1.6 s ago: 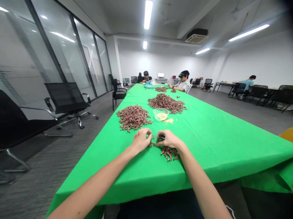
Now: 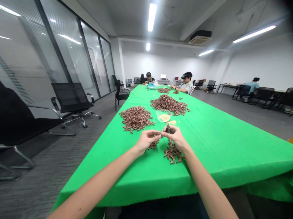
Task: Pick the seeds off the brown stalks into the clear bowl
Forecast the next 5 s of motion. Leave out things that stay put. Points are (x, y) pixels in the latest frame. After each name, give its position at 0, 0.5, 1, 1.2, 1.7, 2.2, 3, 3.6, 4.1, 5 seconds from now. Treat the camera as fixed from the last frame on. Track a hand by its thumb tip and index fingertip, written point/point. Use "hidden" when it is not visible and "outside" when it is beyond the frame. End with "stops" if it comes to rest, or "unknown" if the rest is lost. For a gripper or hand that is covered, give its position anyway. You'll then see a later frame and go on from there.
black-handled cutting pliers: (169, 129) (170, 126) (170, 126) (170, 126) (167, 129) (165, 133) (166, 133) (164, 133) stops
brown seed stalk: (161, 134) (159, 131) (158, 131) (157, 131) (157, 131) (158, 130) (158, 132) (157, 130) stops
left hand: (161, 137)/(161, 134) (158, 131)/(156, 130) (158, 133)/(159, 130) (159, 133)/(158, 133) (158, 133)/(158, 131) (158, 131)/(159, 129) (157, 131)/(160, 131) (158, 131)/(159, 130) stops
right hand: (162, 133)/(164, 133) (167, 126)/(166, 134) (167, 127)/(168, 136) (167, 127)/(168, 136) (166, 129)/(166, 137) (165, 132)/(165, 139) (163, 132)/(163, 135) (162, 131)/(165, 138) (162, 130)/(164, 138) (162, 131)/(162, 139)

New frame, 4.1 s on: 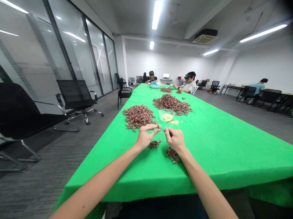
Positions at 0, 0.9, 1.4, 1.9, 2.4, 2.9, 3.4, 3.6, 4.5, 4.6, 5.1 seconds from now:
left hand: (161, 130)/(161, 127) (161, 131)/(161, 127) (160, 130)/(160, 127) (156, 127)/(155, 125) (160, 132)/(159, 130) (161, 132)/(157, 132) (160, 132)/(159, 132) (160, 131)/(160, 129) (161, 131)/(162, 131) (161, 131)/(162, 132) (160, 132)/(161, 133)

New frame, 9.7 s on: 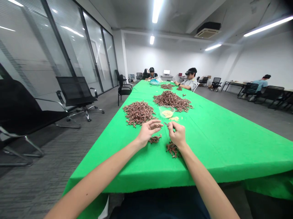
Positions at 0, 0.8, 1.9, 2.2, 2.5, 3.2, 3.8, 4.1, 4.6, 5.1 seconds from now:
brown seed stalk: hidden hidden hidden hidden (159, 136) (160, 123) stops
left hand: (162, 129)/(161, 122) (163, 129)/(161, 129) (146, 108)/(141, 100) (144, 113)/(142, 111) (160, 139)/(159, 134) (161, 126)/(161, 123) stops
right hand: (170, 124)/(169, 130) (168, 125)/(168, 131) (169, 124)/(168, 129) (169, 124)/(168, 129) (171, 123)/(171, 131) (172, 122)/(168, 131) (166, 127)/(164, 134) stops

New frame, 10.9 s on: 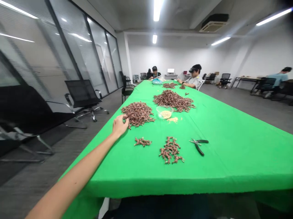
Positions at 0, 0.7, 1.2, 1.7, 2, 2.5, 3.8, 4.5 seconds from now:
smartphone with yellow backing: hidden hidden outside outside outside (144, 217) (147, 215) (151, 215)
left hand: (128, 119)/(128, 117) (128, 122)/(128, 119) (130, 122)/(130, 120) (132, 123)/(132, 120) stops

